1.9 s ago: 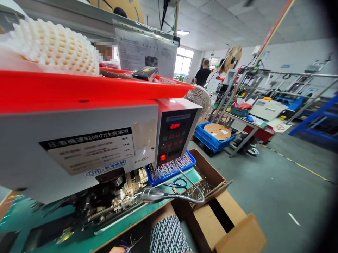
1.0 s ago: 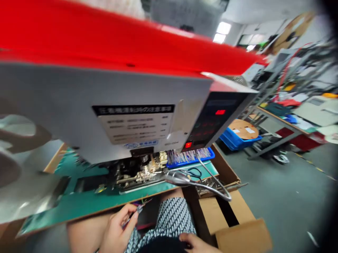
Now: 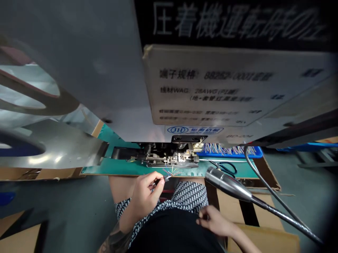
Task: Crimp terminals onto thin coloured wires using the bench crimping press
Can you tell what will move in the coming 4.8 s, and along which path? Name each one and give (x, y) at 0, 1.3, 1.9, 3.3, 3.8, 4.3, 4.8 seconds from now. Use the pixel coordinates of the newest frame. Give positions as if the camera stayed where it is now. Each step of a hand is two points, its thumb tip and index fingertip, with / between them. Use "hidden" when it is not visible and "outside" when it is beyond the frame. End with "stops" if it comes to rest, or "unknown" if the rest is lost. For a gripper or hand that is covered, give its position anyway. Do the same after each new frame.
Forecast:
short multicoloured wire harness: (165, 179) (170, 170) stops
left hand: (163, 179)/(163, 186) (165, 175)/(167, 181) (164, 173)/(167, 174) (165, 172)/(166, 175) (165, 176)/(167, 178) (166, 175)/(165, 182) (166, 174)/(167, 177)
right hand: (198, 221)/(202, 221) (176, 165)/(175, 171) (174, 160)/(173, 171) (173, 159)/(173, 171) (172, 165)/(172, 172) (175, 170)/(173, 171) (174, 160)/(175, 172)

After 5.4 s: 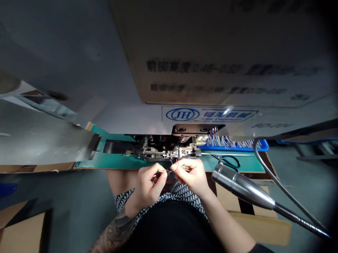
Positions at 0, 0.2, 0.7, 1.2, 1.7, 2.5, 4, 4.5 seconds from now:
short multicoloured wire harness: (170, 169) (170, 167) (170, 166) (167, 173) (170, 175) (173, 167) (172, 175) (182, 185)
left hand: (165, 173)/(163, 181) (165, 169)/(166, 174) (165, 167)/(166, 171) (164, 174)/(165, 178) (169, 172)/(173, 174) (169, 170)/(172, 166) (169, 176)/(170, 180) (171, 180)/(175, 180)
right hand: (169, 166)/(172, 172) (174, 157)/(175, 171) (172, 154)/(174, 169) (168, 174)/(170, 177) (168, 174)/(170, 179) (177, 157)/(179, 165) (176, 172)/(178, 168) (185, 192)/(190, 191)

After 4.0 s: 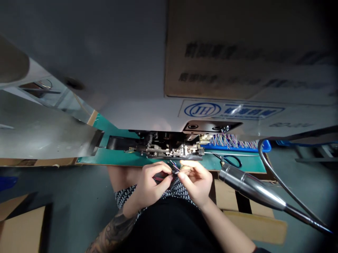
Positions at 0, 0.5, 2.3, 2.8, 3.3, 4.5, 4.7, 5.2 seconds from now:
short multicoloured wire harness: (174, 172) (185, 182) hidden hidden hidden hidden hidden hidden
short multicoloured wire harness: hidden hidden hidden hidden (110, 155) (171, 167) (172, 163) (172, 160)
right hand: (179, 170)/(181, 166) (187, 190)/(192, 189) (246, 151)/(245, 151) unknown

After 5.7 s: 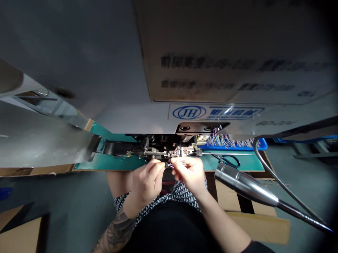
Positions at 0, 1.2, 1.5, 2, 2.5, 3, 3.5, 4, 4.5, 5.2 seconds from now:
right hand: (171, 157)/(170, 166) (179, 159)/(177, 164) (176, 157)/(175, 165) (173, 159)/(171, 165) (178, 160)/(176, 163) (176, 155)/(175, 164) (172, 159)/(171, 165) (176, 160)/(175, 165) (176, 157)/(176, 165) (173, 164)/(171, 165)

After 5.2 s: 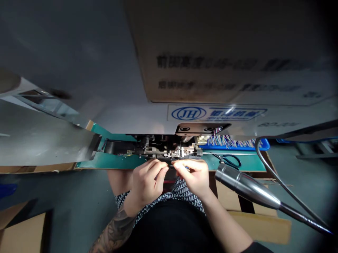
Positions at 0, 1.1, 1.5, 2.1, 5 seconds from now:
short multicoloured wire harness: (171, 164) (173, 161) (172, 161) (175, 178) hidden
left hand: (164, 166)/(168, 168) (167, 164)/(169, 166) (166, 164)/(168, 165) (169, 178)/(170, 177) unknown
right hand: (173, 163)/(171, 164) (176, 154)/(177, 164) (176, 157)/(175, 162) (182, 184)/(183, 185) (190, 176)/(181, 170)

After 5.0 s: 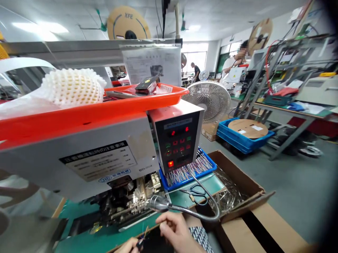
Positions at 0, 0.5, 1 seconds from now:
short multicoloured wire harness: hidden (101, 232) (110, 230)
black-handled scissors: (195, 193) (196, 194) (202, 229)
right hand: (160, 224)/(156, 223) (201, 196)/(198, 193) (198, 230)/(198, 228)

